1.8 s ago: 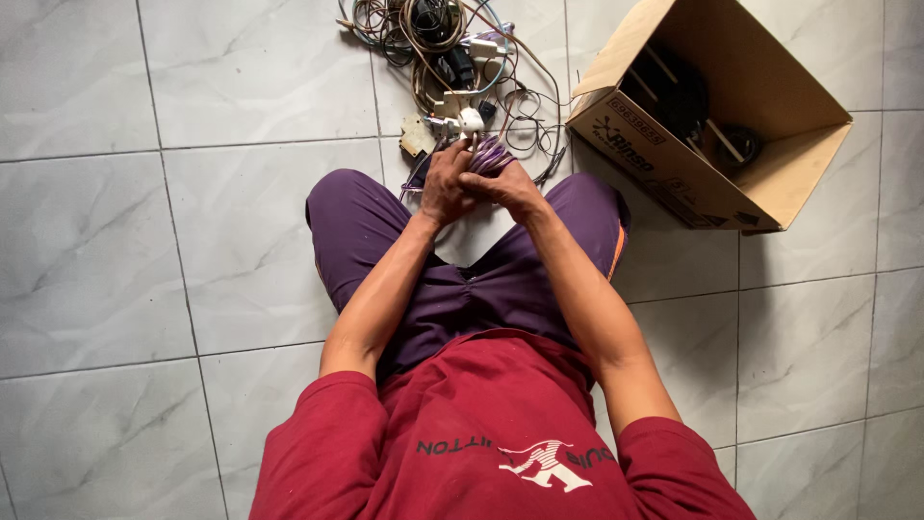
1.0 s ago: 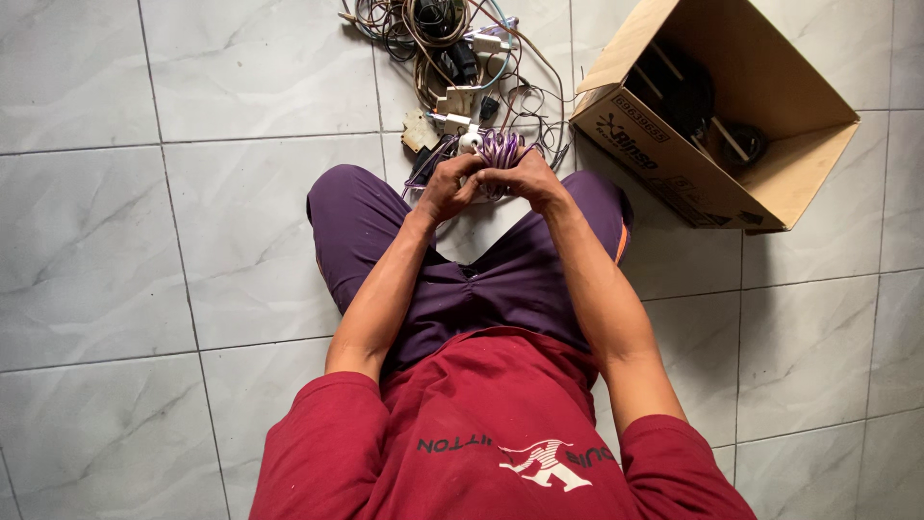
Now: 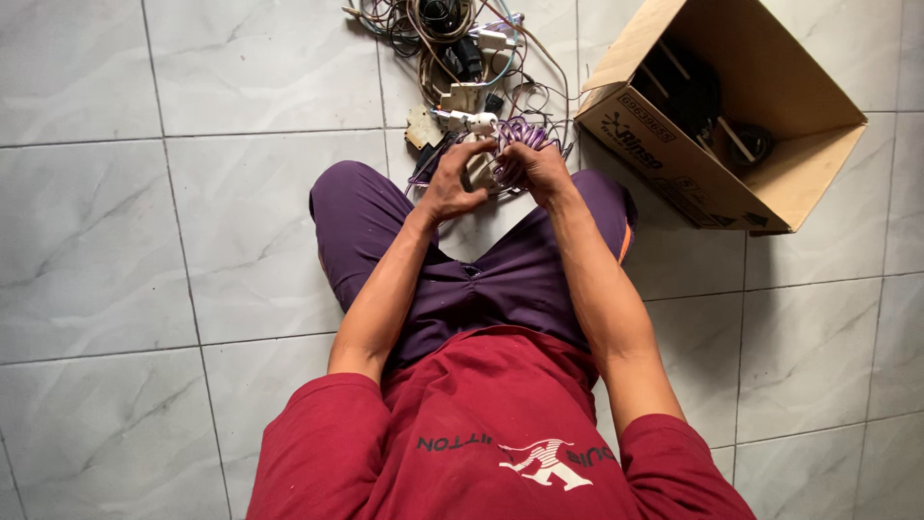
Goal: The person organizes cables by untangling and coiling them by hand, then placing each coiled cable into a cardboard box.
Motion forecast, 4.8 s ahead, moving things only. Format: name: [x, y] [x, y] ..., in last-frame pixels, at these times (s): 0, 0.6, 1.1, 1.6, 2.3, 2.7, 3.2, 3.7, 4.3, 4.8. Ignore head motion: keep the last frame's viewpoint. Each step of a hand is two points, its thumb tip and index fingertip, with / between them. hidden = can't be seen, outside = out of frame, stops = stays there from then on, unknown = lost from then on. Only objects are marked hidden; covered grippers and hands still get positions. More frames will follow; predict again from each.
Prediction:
coiled purple extension cord with white plug and socket: [515, 149] [505, 147] [493, 145] [491, 145] [486, 147] [482, 143] [479, 129] [486, 127] [491, 130] [491, 140]
left hand: [485, 190]/[492, 138] [506, 186]/[486, 142] [493, 170]/[476, 144] [482, 161]/[472, 146] [485, 163]/[471, 147] [479, 155]/[464, 143] [486, 133]/[473, 131] [488, 137]/[472, 129] [491, 153]/[480, 150] [499, 144]/[492, 126]
right hand: [510, 147]/[505, 149] [495, 132]/[487, 138] [496, 128]/[478, 144] [492, 140]/[481, 154] [490, 171]/[482, 166] [475, 181]/[486, 165] [493, 145]/[483, 133] [479, 172]/[474, 155] [512, 134]/[510, 145] [510, 129]/[507, 140]

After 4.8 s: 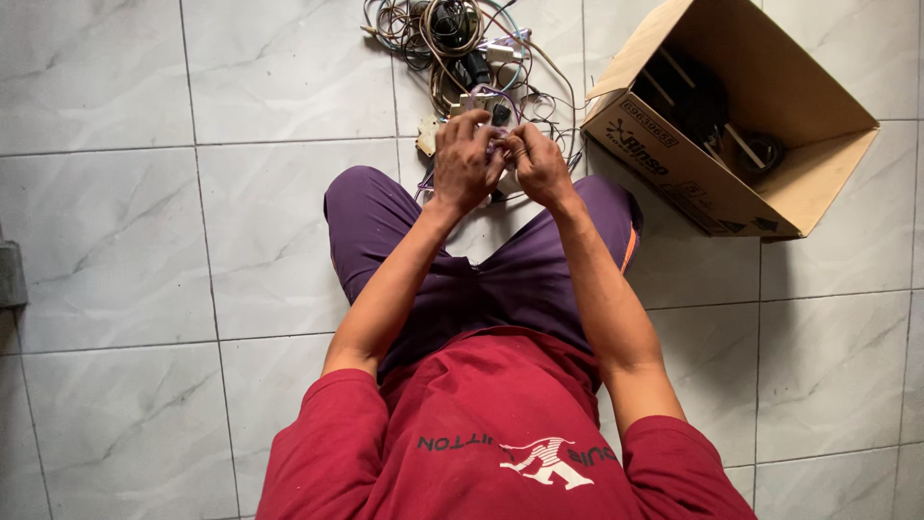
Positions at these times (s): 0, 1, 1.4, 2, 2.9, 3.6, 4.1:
coiled purple extension cord with white plug and socket: [494, 147] [495, 160] [494, 165] [488, 168] [483, 165] [484, 172] [488, 173]
left hand: [502, 150]/[495, 133] [498, 156]/[492, 141] [496, 153]/[493, 145] [508, 194]/[493, 148] [491, 176]/[488, 157] [497, 165]/[487, 159] [465, 155]/[467, 159]
right hand: [512, 136]/[510, 147] [514, 130]/[514, 134] [504, 147]/[504, 148] [508, 145]/[503, 137] [508, 157]/[507, 152] [502, 161]/[498, 154] [518, 163]/[515, 162]

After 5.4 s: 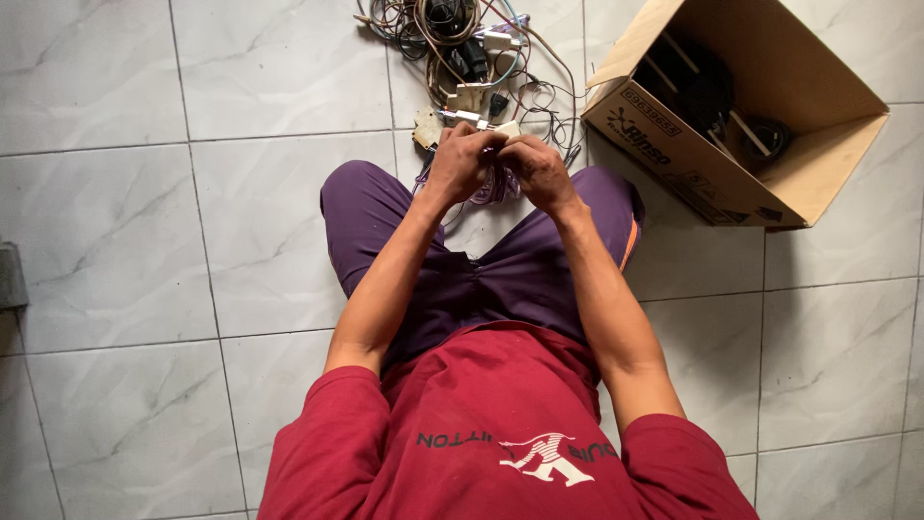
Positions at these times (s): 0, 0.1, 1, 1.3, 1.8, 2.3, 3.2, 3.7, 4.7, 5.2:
coiled purple extension cord with white plug and socket: [491, 170] [490, 172] [487, 164] [487, 161] [487, 158] [490, 159] [486, 158] [491, 161] [486, 153] [473, 146]
left hand: [491, 155]/[504, 137] [497, 153]/[501, 144] [495, 156]/[496, 152] [498, 160]/[498, 151] [498, 157]/[494, 153] [484, 157]/[481, 153] [501, 166]/[500, 159] [502, 164]/[496, 161] [486, 145]/[476, 132] [479, 126]/[454, 117]
right hand: [501, 157]/[499, 153] [501, 158]/[499, 153] [507, 153]/[507, 151] [506, 159]/[508, 157] [504, 155]/[502, 154] [510, 153]/[509, 150] [508, 151]/[508, 145] [515, 148]/[513, 141] [528, 139]/[529, 125] [532, 149]/[530, 134]

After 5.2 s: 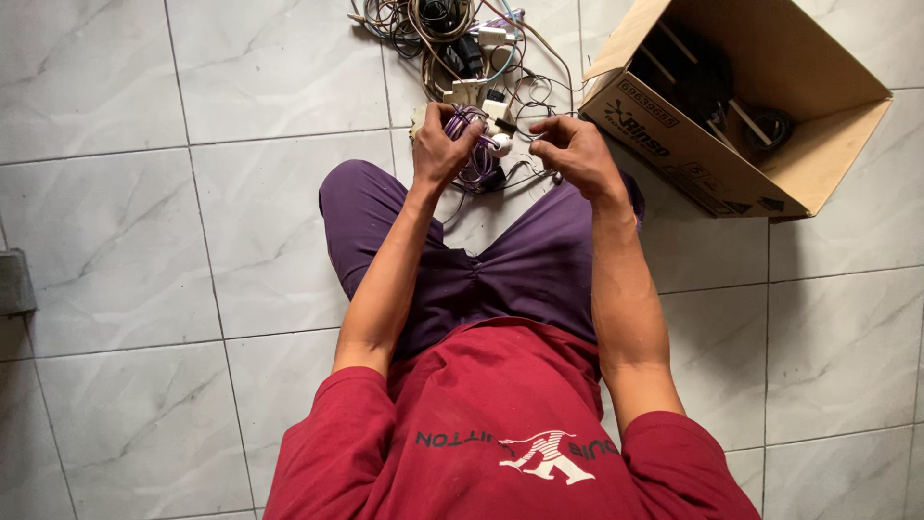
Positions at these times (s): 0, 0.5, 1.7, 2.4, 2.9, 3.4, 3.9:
coiled purple extension cord with white plug and socket: [474, 144] [471, 138] [500, 100] [548, 110] [561, 100] [560, 123] [568, 119]
left hand: [479, 124]/[453, 116] [462, 119]/[454, 106] [517, 111]/[502, 85] [514, 111]/[505, 89] [543, 154]/[514, 79] [555, 126]/[510, 70] [544, 138]/[552, 119]
right hand: [532, 146]/[530, 130] [554, 140]/[548, 109] [520, 140]/[561, 70] [573, 96]/[583, 76] [594, 81]/[580, 68] [595, 93]/[572, 87] [597, 86]/[572, 86]

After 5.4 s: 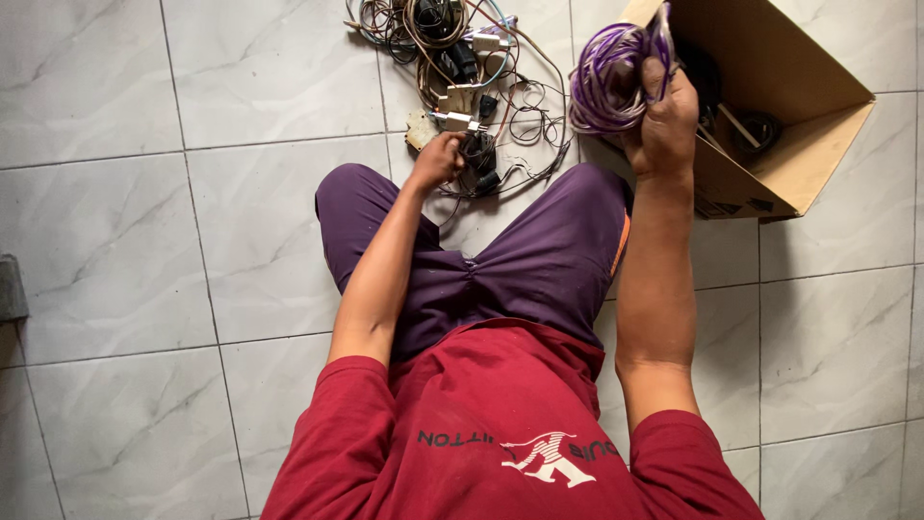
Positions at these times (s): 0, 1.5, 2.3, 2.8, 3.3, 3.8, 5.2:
coiled purple extension cord with white plug and socket: [615, 79] [610, 78] [618, 68] [574, 96] [556, 108] [556, 107] [788, 45]
left hand: [456, 139]/[466, 137] [536, 182]/[531, 80] [473, 111]/[467, 130] [514, 121]/[511, 58] [505, 87]/[536, 96] [509, 101]/[530, 85] [737, 49]/[721, 56]
right hand: [653, 56]/[634, 54] [652, 66]/[631, 62] [655, 56]/[642, 47] [596, 85]/[582, 69] [583, 91]/[572, 73] [580, 86]/[581, 75] [845, 61]/[846, 19]

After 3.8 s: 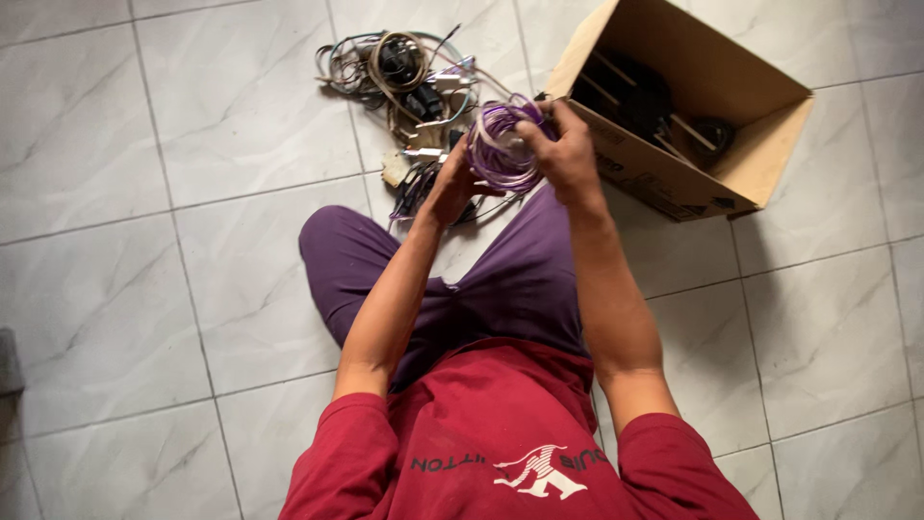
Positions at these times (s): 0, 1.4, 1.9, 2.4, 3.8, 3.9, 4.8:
coiled purple extension cord with white plug and socket: [508, 144] [701, 68] [744, 87] [718, 121] [685, 139] [685, 140] [699, 125]
left hand: [466, 144]/[487, 129] [658, 76]/[651, 84] [709, 88]/[702, 85] [686, 126]/[675, 134] [676, 140]/[648, 146] [672, 141]/[648, 132] [672, 135]/[668, 112]
right hand: [522, 124]/[523, 115] [745, 75]/[746, 40] [772, 96]/[774, 76] [739, 127]/[745, 118] [705, 144]/[705, 150] [704, 142]/[711, 152] [716, 125]/[732, 134]

